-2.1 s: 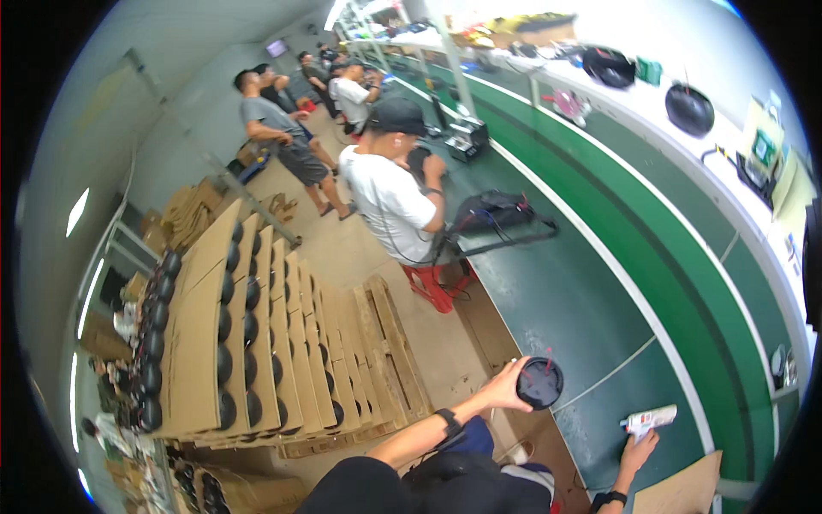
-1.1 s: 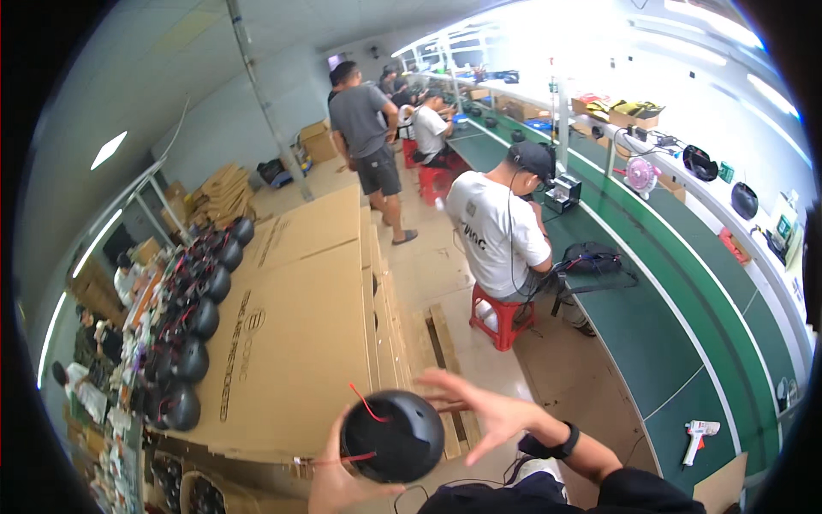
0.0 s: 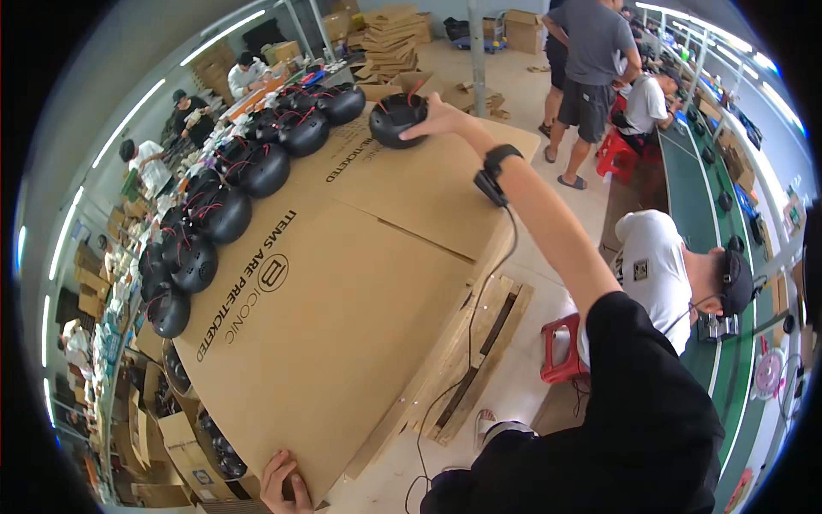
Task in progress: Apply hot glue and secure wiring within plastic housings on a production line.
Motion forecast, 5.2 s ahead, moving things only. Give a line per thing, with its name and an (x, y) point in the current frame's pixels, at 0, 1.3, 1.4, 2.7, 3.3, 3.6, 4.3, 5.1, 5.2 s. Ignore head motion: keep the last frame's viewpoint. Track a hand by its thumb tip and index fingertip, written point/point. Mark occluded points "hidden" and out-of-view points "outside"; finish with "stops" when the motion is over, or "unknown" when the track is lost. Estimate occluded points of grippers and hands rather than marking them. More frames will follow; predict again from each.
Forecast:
round black housing with wires: (398, 121) (336, 144) (336, 144) hidden hidden hidden hidden hidden hidden
left hand: (295, 474)/(291, 462) (307, 476)/(306, 462) (309, 477)/(307, 461) (583, 502)/(603, 492) outside stops
right hand: (388, 138)/(417, 101) (390, 352)/(383, 311) (404, 373)/(397, 335) outside outside stops

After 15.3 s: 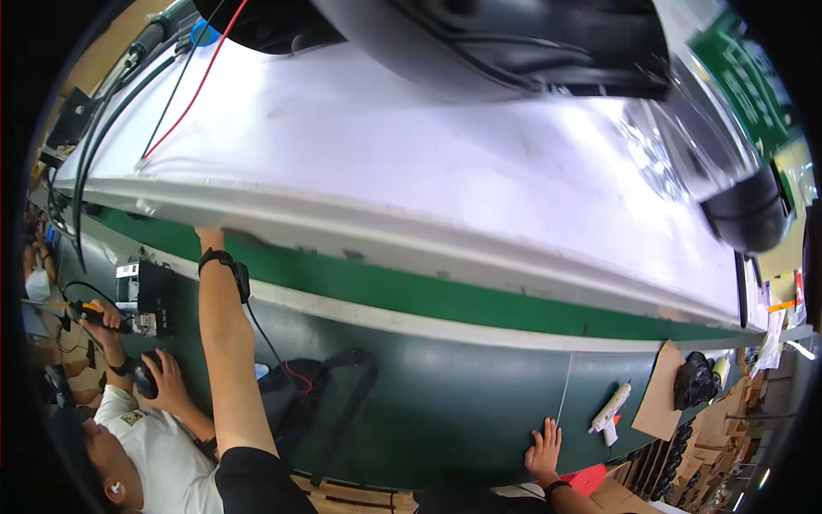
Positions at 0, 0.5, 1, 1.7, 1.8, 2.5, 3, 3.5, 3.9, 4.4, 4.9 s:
white hot glue gun: (610, 411) (610, 411) (601, 408) (601, 409) (611, 427) (538, 488) (523, 483) (522, 479) stops
round black housing with wires: hidden (377, 278) (509, 419) (530, 461) (530, 461) (512, 450) stops
left hand: (224, 211)/(216, 205) (377, 271)/(354, 252) (465, 434)/(456, 410) (473, 441)/(468, 417) (495, 432)/(504, 407) (501, 434)/(502, 426) (506, 428)/(508, 420) (505, 428)/(505, 419) (503, 428)/(503, 421) (490, 447)/(495, 441) (481, 459)/(510, 425)
right hand: (531, 449)/(534, 432) (531, 445)/(532, 427) (595, 435)/(608, 416) (587, 426)/(600, 414) (592, 439)/(597, 431) (540, 501)/(543, 483) (532, 496)/(533, 479) stops

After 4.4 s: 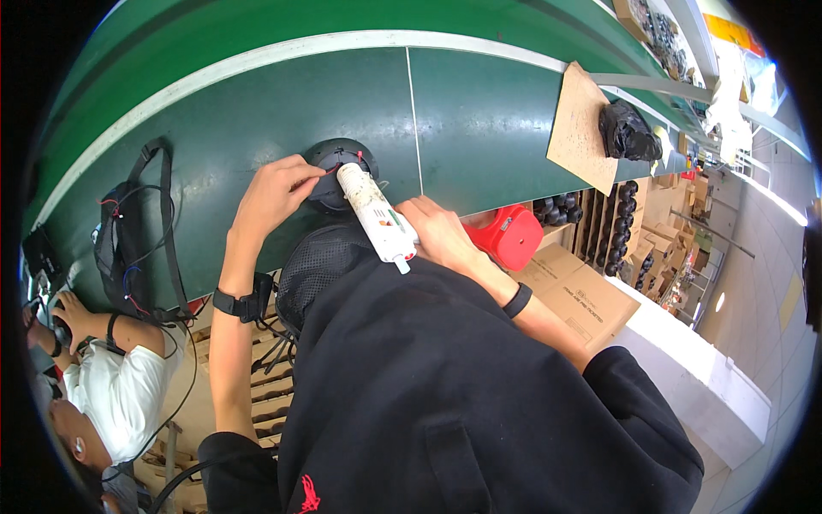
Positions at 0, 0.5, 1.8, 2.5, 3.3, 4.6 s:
white hot glue gun: (378, 215) (382, 214) (393, 224) (398, 222) (421, 216) (448, 98)
round black housing with wires: (339, 173) (337, 175) (364, 172) (359, 171) (355, 171) (440, 465)
left hand: (314, 179)/(320, 170) (316, 202)/(326, 140) (358, 154)/(353, 150) (341, 163)/(337, 156) (312, 173)/(317, 141) (457, 442)/(410, 473)
right hand: (405, 236)/(400, 213) (404, 241)/(400, 212) (423, 248)/(411, 221) (422, 249)/(417, 226) (436, 242)/(435, 226) (454, 119)/(461, 93)

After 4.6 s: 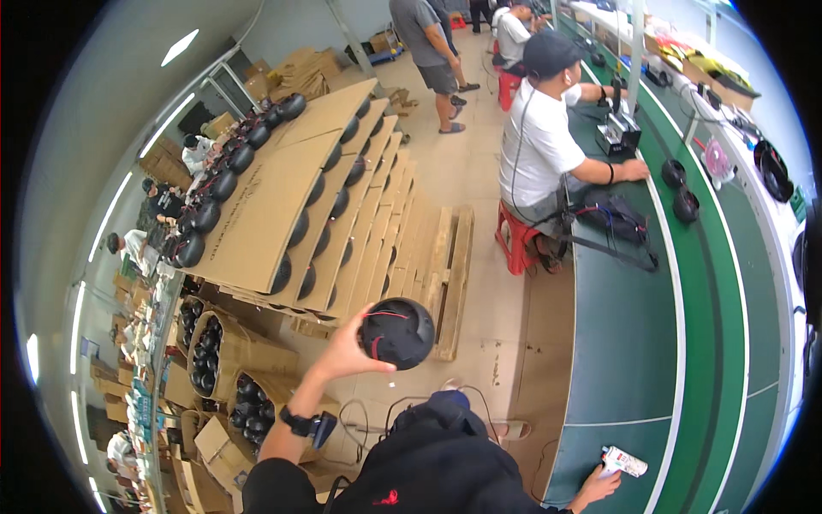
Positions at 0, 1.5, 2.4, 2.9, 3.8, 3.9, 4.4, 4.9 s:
white hot glue gun: (622, 463) (625, 464) (625, 464) (625, 464) (618, 465) (622, 464) (621, 508) (650, 463)
round black housing with wires: (396, 334) (278, 125) (277, 126) (277, 126) hidden hidden hidden hidden
round black housing with wires: (686, 206) (686, 206) (686, 206) (686, 206) (686, 206) (686, 206) (686, 206) (694, 308)
left hand: (396, 368)/(380, 300) (294, 124)/(273, 125) (339, 135)/(330, 118) (341, 173)/(341, 154) (599, 294)/(602, 291) (621, 288)/(624, 286) (686, 248)/(679, 238) (671, 303)/(683, 301)
right hand: (604, 469)/(623, 472) (466, 481)/(474, 481) (475, 447)/(470, 449) (563, 471)/(575, 470) (586, 473)/(605, 486) (589, 474)/(605, 490) (570, 503)/(586, 505) (609, 466)/(615, 469)

